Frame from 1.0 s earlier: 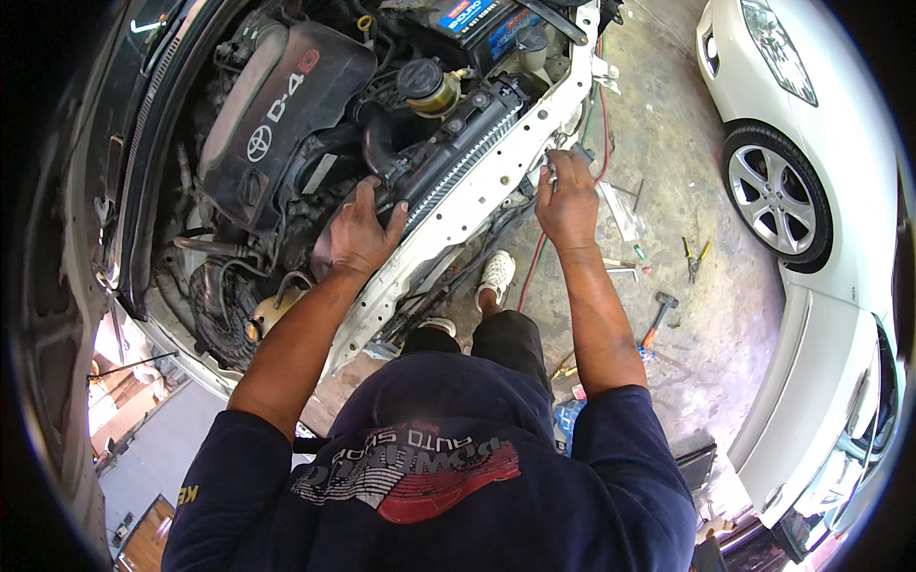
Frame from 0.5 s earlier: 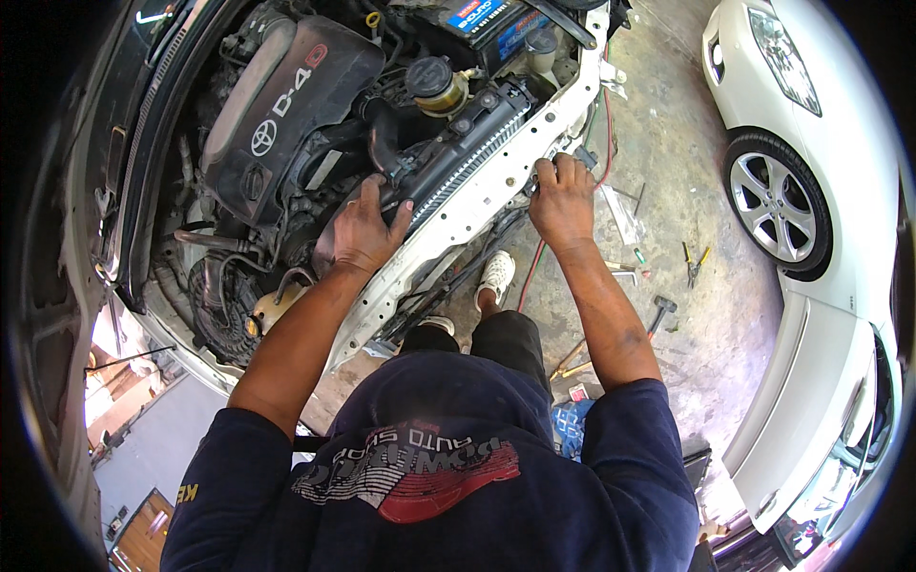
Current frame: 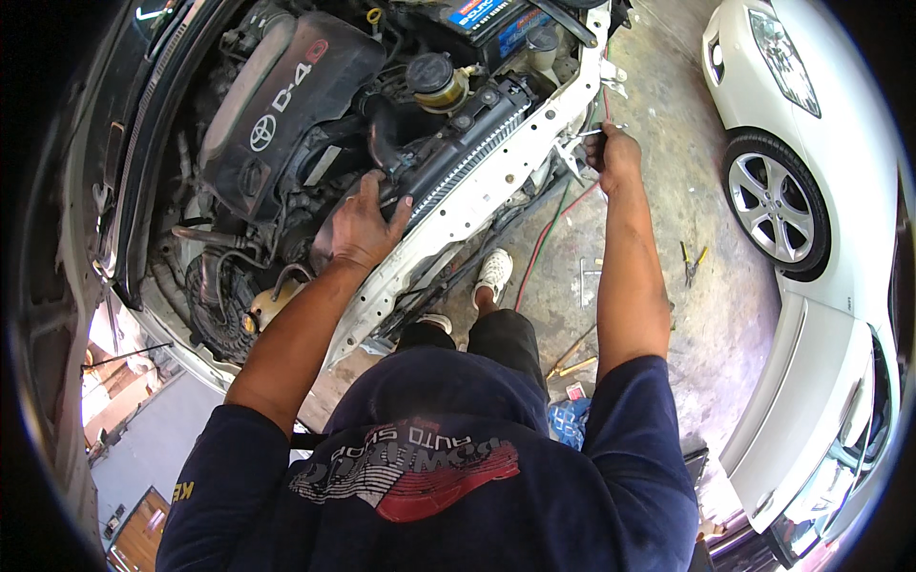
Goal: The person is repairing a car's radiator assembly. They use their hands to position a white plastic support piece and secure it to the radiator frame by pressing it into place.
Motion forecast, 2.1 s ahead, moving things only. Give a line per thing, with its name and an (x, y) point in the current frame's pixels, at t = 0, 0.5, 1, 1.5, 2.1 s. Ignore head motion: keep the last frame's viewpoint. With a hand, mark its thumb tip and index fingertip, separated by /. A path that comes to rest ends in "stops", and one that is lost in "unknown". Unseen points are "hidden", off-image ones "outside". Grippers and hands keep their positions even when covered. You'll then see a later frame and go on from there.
silver three-way socket wrench: (570, 150) (562, 167) (561, 162) (569, 145) (565, 159)
right hand: (607, 122)/(594, 128) (558, 167)/(561, 154) (558, 161)/(561, 149) (605, 115)/(594, 123) (562, 151)/(564, 145)

